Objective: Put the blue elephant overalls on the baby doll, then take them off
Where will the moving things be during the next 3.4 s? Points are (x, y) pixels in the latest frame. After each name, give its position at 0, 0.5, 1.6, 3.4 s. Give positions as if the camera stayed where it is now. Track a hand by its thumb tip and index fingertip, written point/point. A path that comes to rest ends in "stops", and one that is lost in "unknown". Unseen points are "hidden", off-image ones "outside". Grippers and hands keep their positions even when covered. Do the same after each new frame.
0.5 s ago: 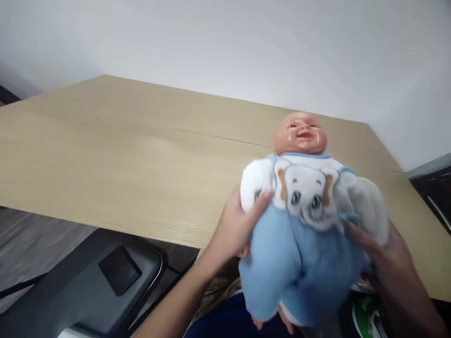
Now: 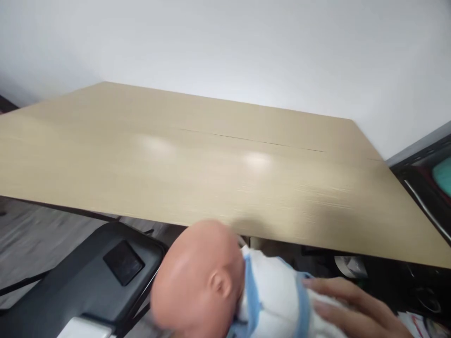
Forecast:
baby doll in white top: (264, 247) (232, 326) outside (229, 328)
blue elephant overalls: (289, 261) (290, 303) (278, 310) (283, 318)

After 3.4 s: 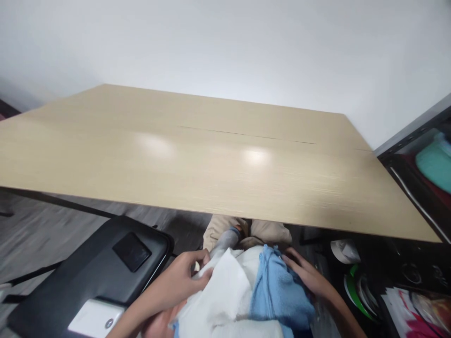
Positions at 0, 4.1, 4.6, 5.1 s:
baby doll in white top: (229, 296) (254, 200) (253, 178) (252, 163)
blue elephant overalls: (278, 291) (277, 233) hidden hidden
right hand: (285, 256)/(281, 257) (283, 177)/(276, 185) (278, 157)/(276, 166) (281, 163)/(277, 168)

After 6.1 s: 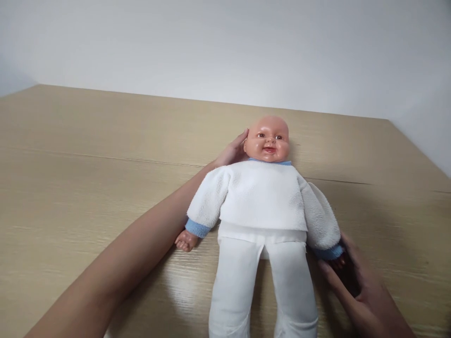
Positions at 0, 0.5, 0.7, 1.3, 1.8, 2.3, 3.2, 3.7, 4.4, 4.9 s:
baby doll in white top: (263, 223) (263, 222) (264, 221) (263, 217) (262, 214) (263, 207) (267, 240) stops
left hand: (250, 128)/(272, 138) (253, 128)/(270, 137) (254, 130)/(271, 140) (257, 133)/(269, 140) (259, 132)/(273, 142) (256, 132)/(270, 141) (179, 242)/(170, 217) outside unknown
right hand: (321, 263)/(323, 226) (321, 264)/(320, 230) (320, 264)/(320, 231) (319, 260)/(318, 232) (317, 256)/(318, 229) (317, 252)/(319, 223) outside unknown

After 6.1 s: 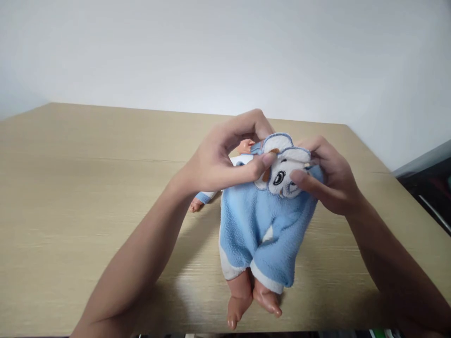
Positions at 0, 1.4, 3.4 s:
blue elephant overalls: (268, 214) (263, 218) (297, 207)
left hand: (289, 162)/(264, 157) (279, 151)/(274, 155) (283, 245)/(278, 176)

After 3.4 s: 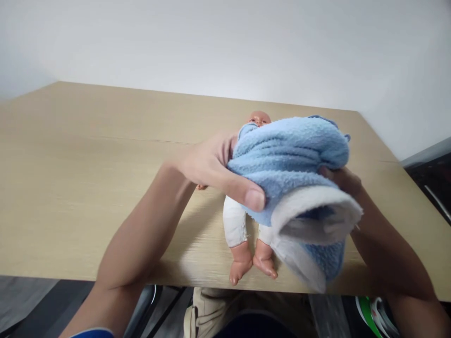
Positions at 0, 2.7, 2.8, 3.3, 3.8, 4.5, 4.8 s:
blue elephant overalls: (292, 183) (254, 246) (253, 244) (257, 243) (254, 218) (261, 219) (265, 223)
left hand: (271, 201)/(274, 148) (235, 254)/(233, 242) (234, 251)/(231, 243) (237, 248)/(232, 241) (228, 217)/(226, 210) (222, 219)/(225, 197) (252, 201)/(255, 185)
right hand: (314, 182)/(277, 182) (246, 248)/(250, 246) (245, 244)/(249, 240) (247, 240)/(251, 230) (250, 223)/(256, 224) (269, 217)/(259, 187) (278, 215)/(263, 189)

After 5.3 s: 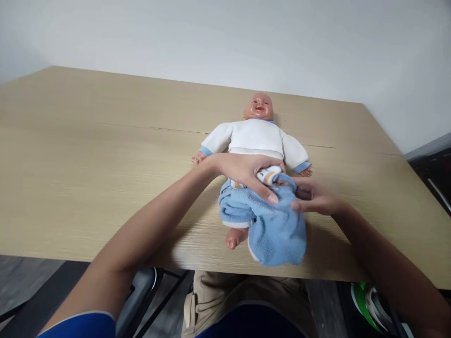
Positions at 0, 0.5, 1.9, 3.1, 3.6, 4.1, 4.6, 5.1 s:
blue elephant overalls: (266, 214) (270, 210) (269, 200) (272, 221) (271, 223) (273, 211) (268, 201) (268, 203)
left hand: (273, 207)/(278, 184) (270, 204)/(279, 193) (254, 224)/(273, 206) (266, 221)/(274, 201) (266, 227)/(274, 195) (266, 222)/(273, 191) (262, 211)/(258, 202) (260, 227)/(261, 200)
right hand: (290, 208)/(275, 197) (294, 205)/(287, 204) (294, 200)/(288, 203) (279, 233)/(283, 218) (282, 236)/(286, 218) (280, 222)/(291, 205) (287, 214)/(291, 201) (290, 224)/(284, 201)

